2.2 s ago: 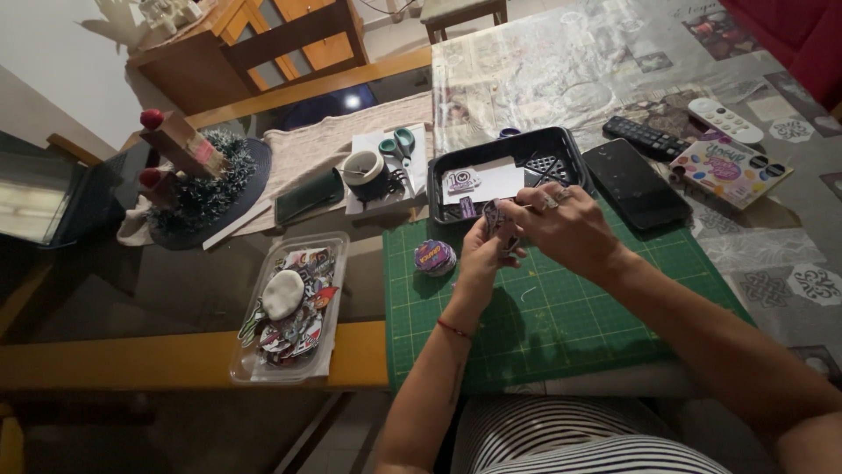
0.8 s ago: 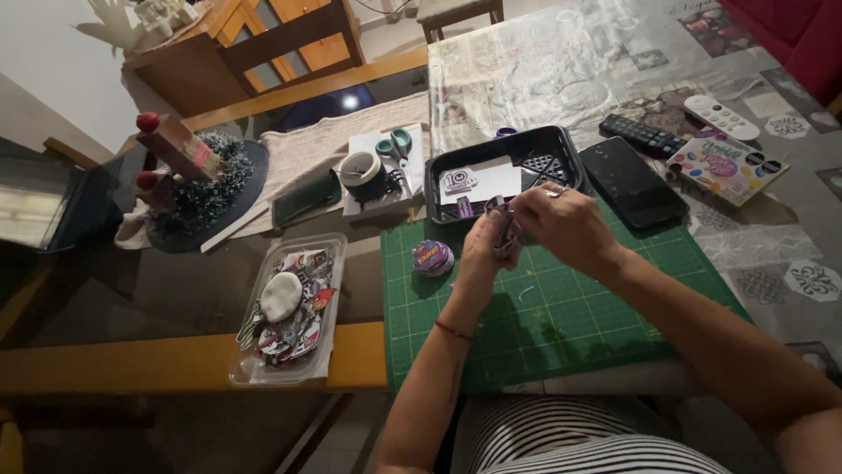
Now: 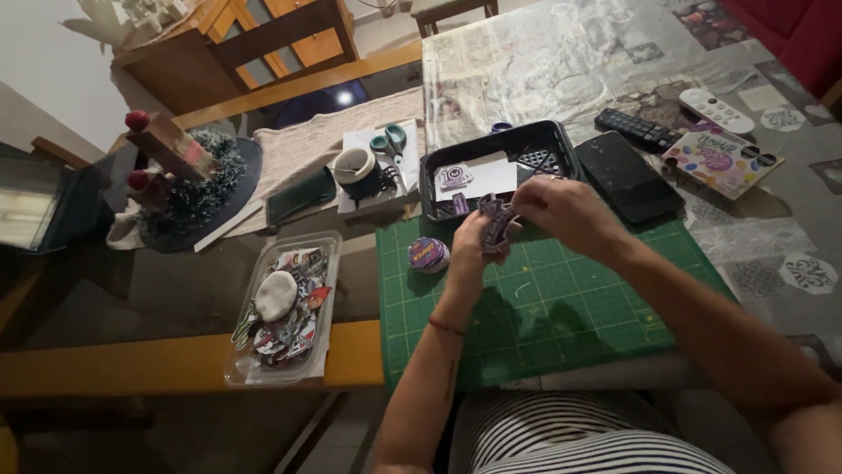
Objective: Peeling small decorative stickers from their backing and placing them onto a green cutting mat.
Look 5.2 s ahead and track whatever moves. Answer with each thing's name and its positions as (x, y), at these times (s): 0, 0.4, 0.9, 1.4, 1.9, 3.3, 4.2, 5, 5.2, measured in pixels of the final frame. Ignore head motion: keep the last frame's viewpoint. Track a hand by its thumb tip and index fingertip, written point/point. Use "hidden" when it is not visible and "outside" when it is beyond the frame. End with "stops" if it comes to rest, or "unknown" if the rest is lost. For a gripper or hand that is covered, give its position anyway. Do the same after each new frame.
stack of purple stickers: (491, 221) (474, 221) (453, 218) (444, 221) (441, 222) (479, 227) (485, 227) (496, 235) (498, 240)
purple and white lettered sticker: (499, 226) (514, 242) (511, 255) stops
small purple rectangular sticker: hidden (466, 279) (466, 279) (458, 282) (458, 241) hidden hidden hidden hidden
left hand: (488, 219)/(502, 216) (476, 223)/(489, 229) (450, 210)/(468, 221) (444, 207)/(465, 226) (438, 209)/(454, 219) (480, 226)/(490, 218) (501, 234)/(500, 226) (507, 226)/(514, 231) (509, 225)/(516, 232)
right hand: (516, 212)/(515, 200) (525, 226)/(522, 222) (510, 240)/(504, 223) (461, 291)/(464, 277) (470, 246)/(462, 233) (524, 255)/(524, 233) (509, 229)/(508, 215) (518, 217)/(507, 210) (517, 223)/(505, 219)

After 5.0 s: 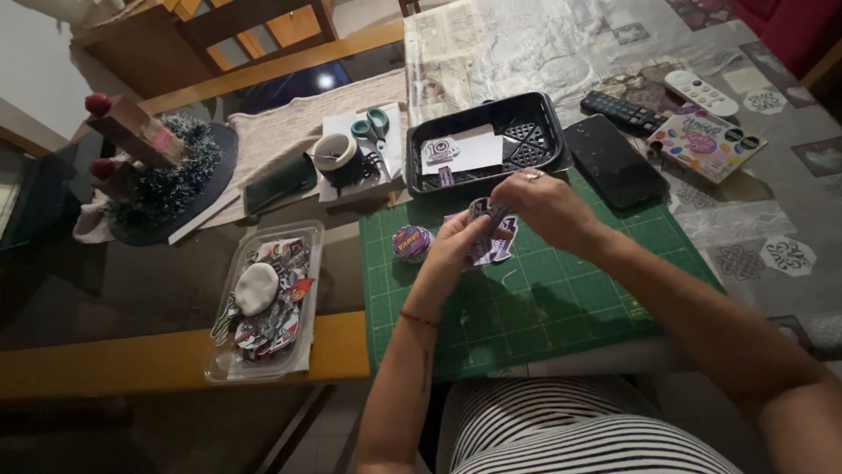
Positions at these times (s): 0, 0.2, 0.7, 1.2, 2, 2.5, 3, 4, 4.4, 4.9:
stack of purple stickers: (483, 224) (484, 229) (471, 215) (476, 214) (478, 222) (476, 219) (476, 219) (463, 212) stops
purple and white lettered sticker: hidden hidden hidden hidden (491, 213) (489, 208) (492, 204) (504, 237) stops
left hand: (494, 214)/(501, 219) (496, 213)/(503, 220) (472, 216)/(487, 206) (484, 216)/(491, 214) (490, 218)/(496, 217) (489, 217)/(491, 216) (489, 222)/(489, 218) (470, 212)/(470, 209) (473, 213)/(474, 211) (479, 217)/(478, 212)
right hand: (504, 205)/(494, 198) (504, 211)/(492, 206) outside/(629, 460) (483, 218)/(484, 176) (497, 208)/(506, 202) (498, 204)/(498, 189) (500, 198)/(498, 191) (514, 217)/(526, 212) (506, 233)/(509, 219) (510, 174)/(511, 175)

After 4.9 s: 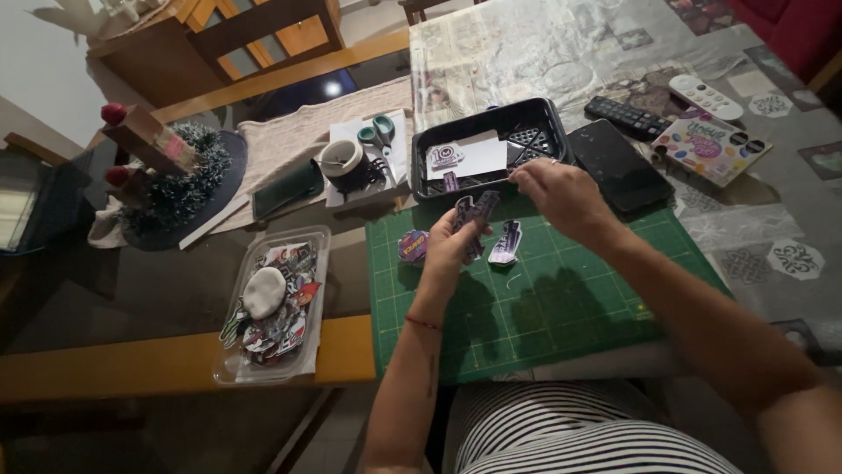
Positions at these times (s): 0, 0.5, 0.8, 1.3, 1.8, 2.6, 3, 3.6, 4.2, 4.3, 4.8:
purple and white lettered sticker: hidden (494, 206) (508, 230) (506, 245) (508, 247) hidden hidden hidden hidden hidden hidden
purple and white lettered sticker: hidden hidden hidden hidden hidden (506, 227) (508, 223) (507, 236) (511, 247) stops
left hand: (482, 221)/(482, 215) (491, 224)/(489, 219) (469, 211)/(474, 212) (470, 219)/(479, 204) (495, 225)/(498, 218) (491, 223)/(488, 220) (477, 211)/(484, 217) (467, 211)/(475, 211) (482, 217)/(495, 213) stops
right hand: (513, 178)/(514, 178) (510, 193)/(509, 190) (514, 208)/(516, 201) (504, 234)/(516, 218) (496, 219)/(498, 206) (502, 208)/(501, 192) (507, 205)/(497, 188) (507, 214)/(505, 202) (498, 200)/(487, 184) (492, 210)/(480, 188) (490, 211)/(483, 202)

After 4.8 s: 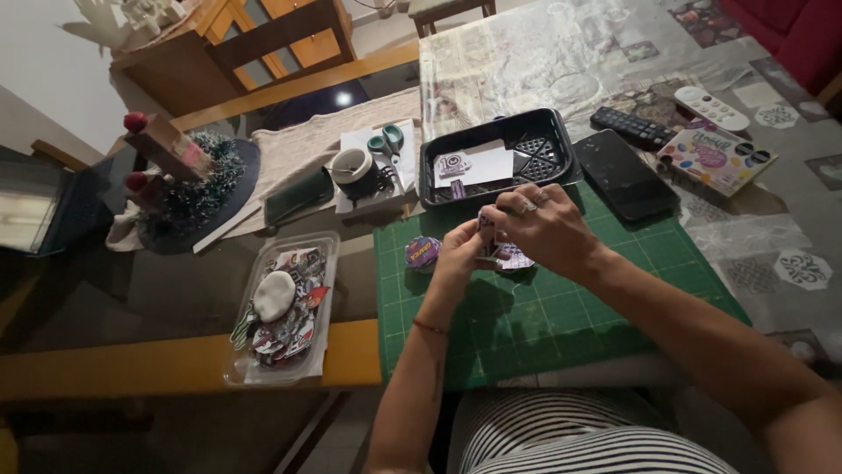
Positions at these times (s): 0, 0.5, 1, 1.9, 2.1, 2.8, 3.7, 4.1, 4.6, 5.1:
stack of purple stickers: (487, 230) (489, 225) (475, 222) (472, 222) (466, 223) (489, 232) stops
dark purple lettered sticker: hidden hidden (505, 213) (505, 215) (513, 241) (507, 254) stops
left hand: (493, 225)/(502, 226) (492, 236)/(500, 226) (480, 219)/(488, 220) (474, 219)/(483, 218) (463, 213)/(476, 212) (492, 223)/(503, 222) stops
right hand: (495, 217)/(488, 208) (504, 217)/(507, 212) (513, 200)/(515, 189) (515, 207)/(514, 198) (518, 222)/(514, 218) (501, 219)/(488, 198) (499, 223)/(492, 211) (503, 220)/(497, 212) (501, 218)/(493, 213) (498, 221)/(499, 208)

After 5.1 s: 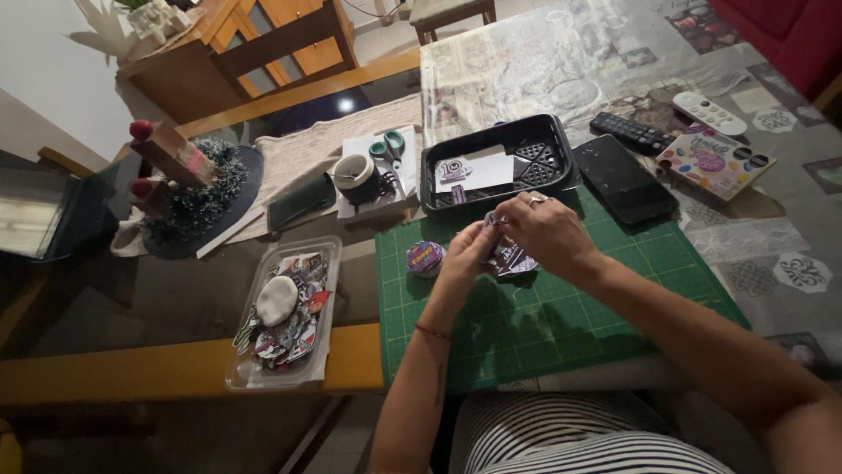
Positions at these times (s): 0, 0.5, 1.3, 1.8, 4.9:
stack of purple stickers: (491, 234) (487, 234) (481, 229) (485, 230) (469, 224)
left hand: (492, 227)/(504, 224) (481, 222)/(498, 221) (471, 222)/(488, 223) (476, 223)/(493, 224) (454, 217)/(470, 218)
right hand: (499, 225)/(499, 213) (502, 219)/(494, 209) (498, 227)/(496, 223) (499, 233)/(505, 230) (781, 395)/(760, 399)

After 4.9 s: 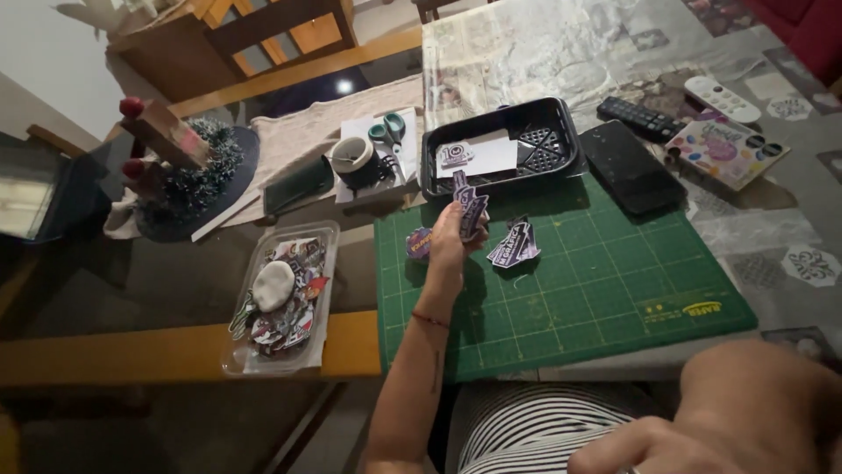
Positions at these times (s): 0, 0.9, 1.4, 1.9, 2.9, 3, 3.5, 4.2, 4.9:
purple and white lettered sticker: hidden hidden (487, 223) (495, 214) (497, 230) (505, 239) (510, 250) stops
left hand: (455, 204)/(470, 206) (477, 211)/(490, 210) (474, 209)/(487, 210) (472, 206)/(488, 211) (488, 214)/(489, 205) (468, 206)/(478, 204) (482, 209)/(494, 206) (484, 212)/(497, 211) (475, 207)/(491, 210)
right hand: (794, 396)/(771, 399) (490, 217)/(500, 216) (502, 214)/(507, 207) (512, 200)/(510, 192) (511, 211)/(509, 201) (511, 217)/(511, 212) (504, 201)/(504, 188) (490, 222)/(483, 192) (492, 222)/(481, 195)

